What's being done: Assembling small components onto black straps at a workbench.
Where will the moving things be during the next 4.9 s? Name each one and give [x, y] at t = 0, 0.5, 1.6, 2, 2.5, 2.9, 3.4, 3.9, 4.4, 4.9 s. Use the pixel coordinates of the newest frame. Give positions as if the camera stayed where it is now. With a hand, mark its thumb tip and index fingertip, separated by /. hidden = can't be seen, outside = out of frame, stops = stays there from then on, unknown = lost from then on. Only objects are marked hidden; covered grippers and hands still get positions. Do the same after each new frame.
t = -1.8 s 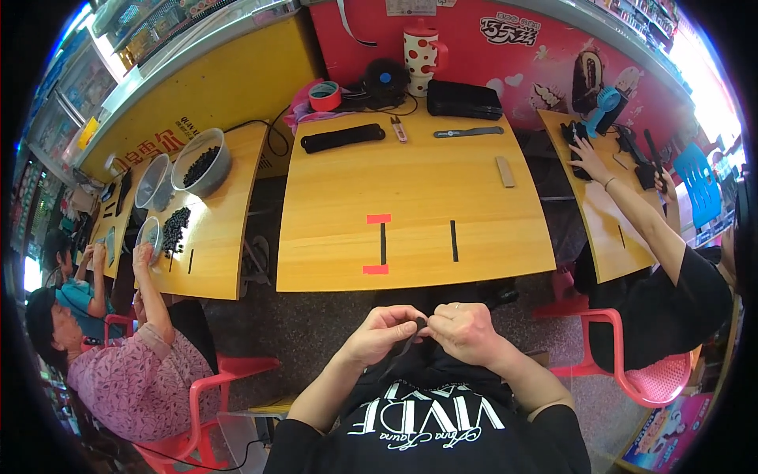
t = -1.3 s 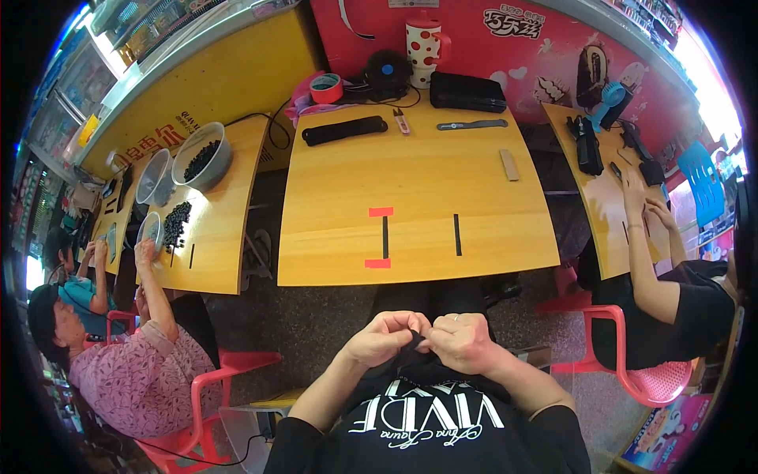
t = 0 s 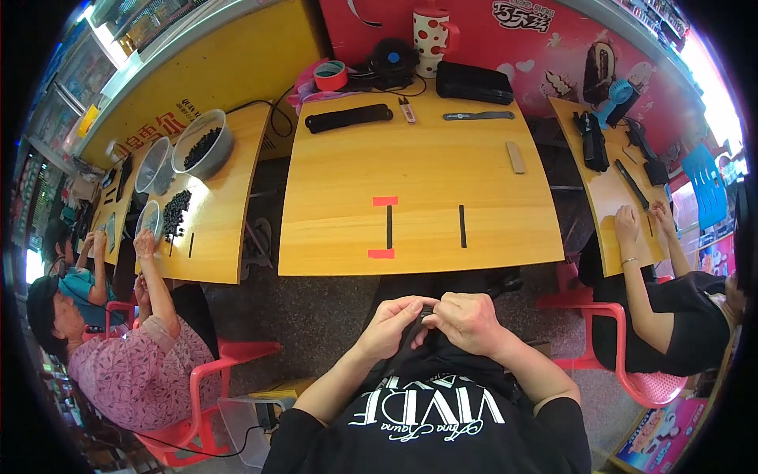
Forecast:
stack of black straps: [412, 332] [412, 332] [403, 340] [399, 322] [257, 291] [287, 245] [325, 209] stops
black strap with white logo: hidden hidden hidden hidden [372, 340] [428, 263] [453, 246] [464, 200] [476, 140] [477, 137]
left hand: [418, 301]/[438, 306] [421, 301]/[437, 313] [410, 304]/[426, 305] [404, 301]/[416, 311] [209, 275]/[221, 271] [274, 196]/[290, 201] [393, 219]/[392, 191] [423, 175]/[424, 177] [445, 129]/[448, 127] [443, 123]/[445, 121]
right hand: [428, 321]/[442, 318] [426, 325]/[441, 323] [418, 331]/[430, 322] [413, 337]/[419, 330] [423, 353]/[453, 347] [484, 280]/[507, 287] [486, 271]/[508, 276] [512, 206]/[519, 218] [507, 128]/[518, 137] [510, 125]/[517, 126]

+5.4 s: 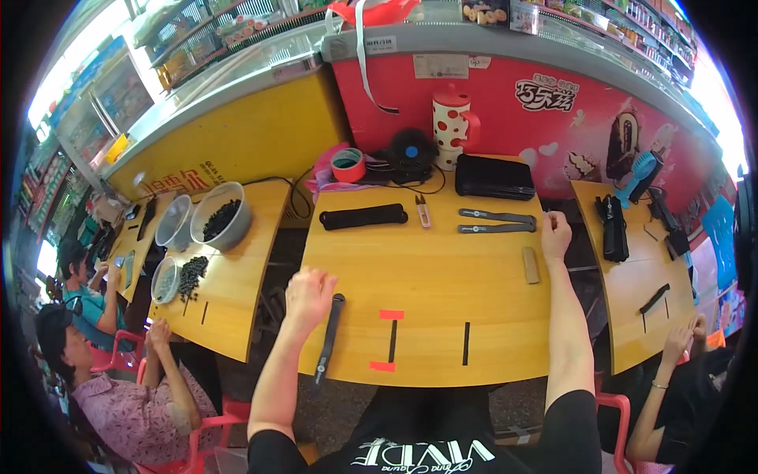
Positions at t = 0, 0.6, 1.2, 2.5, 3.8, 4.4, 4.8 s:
stack of black straps: [329, 339] [329, 339] [329, 339] [318, 331] [440, 412] [432, 402] [433, 421]
left hand: [336, 276]/[329, 274] [502, 239]/[507, 221] [512, 242]/[509, 219] [344, 314]/[338, 304] [409, 427]/[434, 405] [420, 436]/[448, 408] [428, 439]/[454, 420]
right hand: [544, 212]/[546, 215] [517, 230]/[523, 227] [525, 230]/[530, 232] [534, 236]/[537, 234] [448, 454]/[449, 460] [468, 399]/[473, 380] [446, 400]/[450, 390]

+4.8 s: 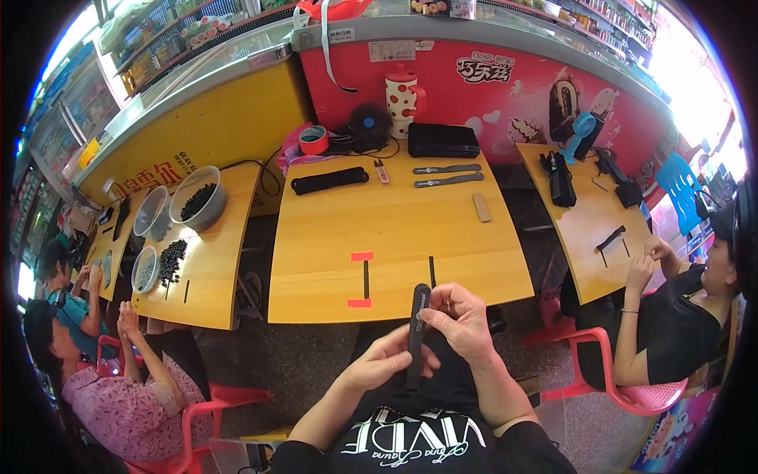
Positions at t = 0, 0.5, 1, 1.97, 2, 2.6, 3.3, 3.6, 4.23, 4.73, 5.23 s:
stack of black straps: [416, 337] [400, 342] [403, 342] [401, 340] [402, 340] [402, 336] [408, 325] [408, 331] [418, 327] [422, 338] [391, 323]
thin metal pick tool: hidden [416, 317] [424, 311] [417, 317] [417, 317] [417, 320] [421, 322] hidden hidden hidden [428, 329]
left hand: [414, 355]/[436, 336] [399, 329]/[420, 320] [405, 328]/[425, 322] [403, 325]/[423, 324] [403, 325]/[423, 324] [405, 326]/[423, 327] [413, 333]/[416, 341] [413, 341]/[414, 347] [418, 339]/[406, 342] [413, 345]/[408, 345] [394, 331]/[396, 334]
right hand: [424, 312]/[426, 301] [426, 321]/[422, 313] [430, 321]/[424, 308] [428, 326]/[422, 317] [428, 326]/[422, 318] [428, 329]/[422, 322] [429, 327]/[424, 322] [426, 331]/[423, 315] [420, 335]/[427, 306] [422, 343]/[433, 314] [418, 329]/[427, 307]

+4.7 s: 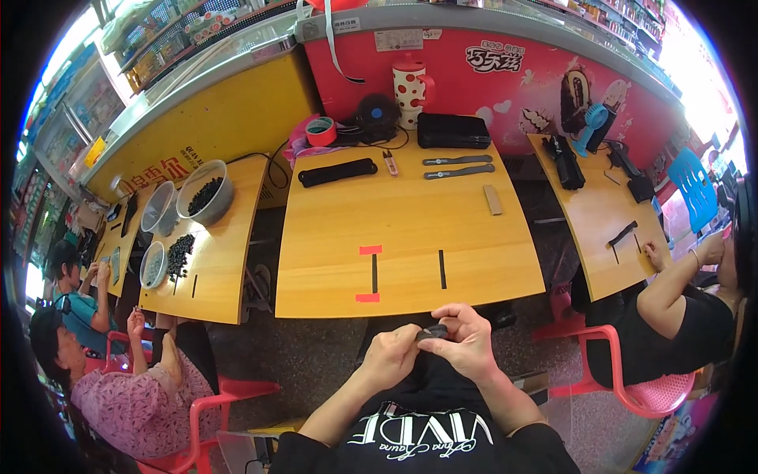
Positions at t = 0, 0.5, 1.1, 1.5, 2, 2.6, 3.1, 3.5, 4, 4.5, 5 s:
stack of black straps: [429, 334] [397, 319] [413, 320] [407, 325] [407, 327] [408, 326] [419, 326] [425, 324] [425, 326] [422, 345] [417, 366]
thin metal pick tool: hidden [434, 325] [431, 316] [428, 310] [421, 315] [421, 319] hidden hidden hidden hidden hidden
left hand: [420, 341]/[415, 341] [401, 326]/[403, 329] [417, 329]/[419, 339] [407, 319]/[425, 333] [404, 318]/[424, 335] [405, 319]/[423, 335] [420, 333]/[418, 343] [422, 331]/[431, 347] [421, 331]/[425, 342] [414, 329]/[430, 325] [415, 334]/[423, 327]
right hand: [429, 339]/[440, 309] [425, 325]/[434, 302] [425, 318]/[425, 308] [431, 315]/[437, 302] [430, 325]/[424, 314] [429, 326]/[424, 315] [427, 331]/[433, 319] [425, 327]/[434, 315] [423, 330]/[439, 321] [429, 331]/[435, 321] [421, 339]/[428, 327]

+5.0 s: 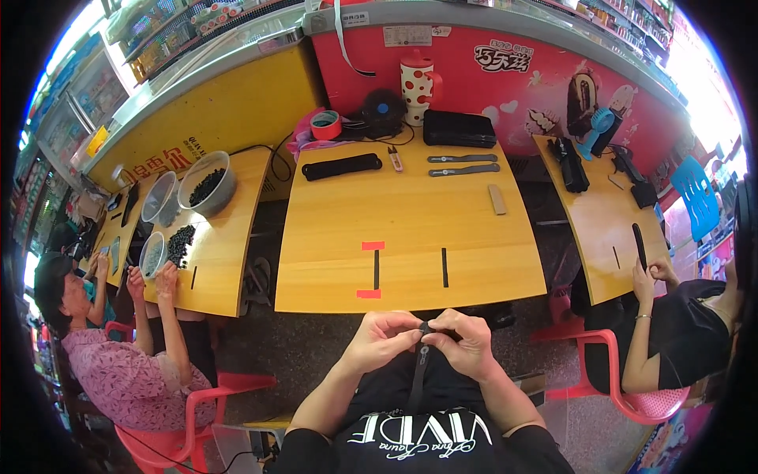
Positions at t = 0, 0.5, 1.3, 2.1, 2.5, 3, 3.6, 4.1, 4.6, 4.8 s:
stack of black straps: [419, 365] [407, 362] [413, 359] [406, 355] [408, 359] [409, 362] [412, 362] [420, 336] [426, 333] [408, 360]
left hand: [419, 333]/[426, 326] [402, 322]/[410, 321] [409, 327]/[414, 327] [399, 321]/[406, 320] [400, 323]/[408, 320] [401, 325]/[409, 324] [404, 326]/[412, 327] [416, 338]/[428, 326] [423, 339]/[434, 335] [418, 339]/[432, 336]
right hand: [424, 338]/[432, 326] [429, 350]/[436, 336] [417, 337]/[426, 324] [427, 334]/[431, 318] [435, 334]/[428, 323] [438, 341]/[429, 332] [432, 339]/[427, 330] [435, 336]/[437, 329] [426, 333]/[447, 339] [427, 335]/[446, 339]

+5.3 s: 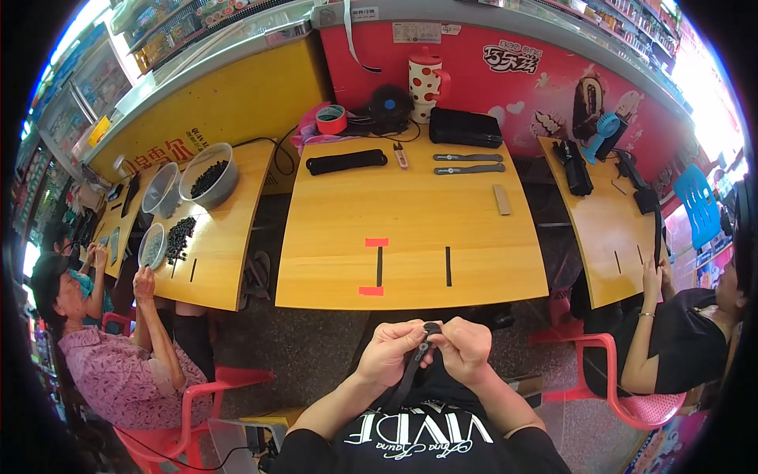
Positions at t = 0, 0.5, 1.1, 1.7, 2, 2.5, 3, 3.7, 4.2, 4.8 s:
stack of black straps: [411, 365] [408, 363] [409, 362] [282, 290] [258, 284] [387, 254] [408, 228] [388, 228] [345, 198] [373, 213]
black strap with white logo: hidden hidden hidden [371, 363] [402, 347] [417, 200] [419, 176] [425, 180] [421, 169] [423, 165]
thin metal pick tool: hidden [424, 334] [413, 349] [419, 262] [421, 212] [422, 134] [410, 134] [417, 137] hidden hidden
left hand: [420, 331]/[437, 332] [416, 324]/[432, 327] [416, 324]/[430, 332] [241, 250]/[254, 247] [223, 234]/[239, 231] [419, 212]/[423, 218] [423, 192]/[420, 195] [411, 182]/[410, 190] [344, 159]/[341, 157] [364, 145]/[385, 163]
right hand: [430, 336]/[439, 336] [419, 342]/[435, 331] [415, 351]/[438, 348] [415, 405]/[445, 389] [462, 319]/[481, 325] [420, 144]/[445, 145] [412, 139]/[420, 138] [423, 143]/[427, 142] [430, 215]/[428, 203] [433, 210]/[431, 203]

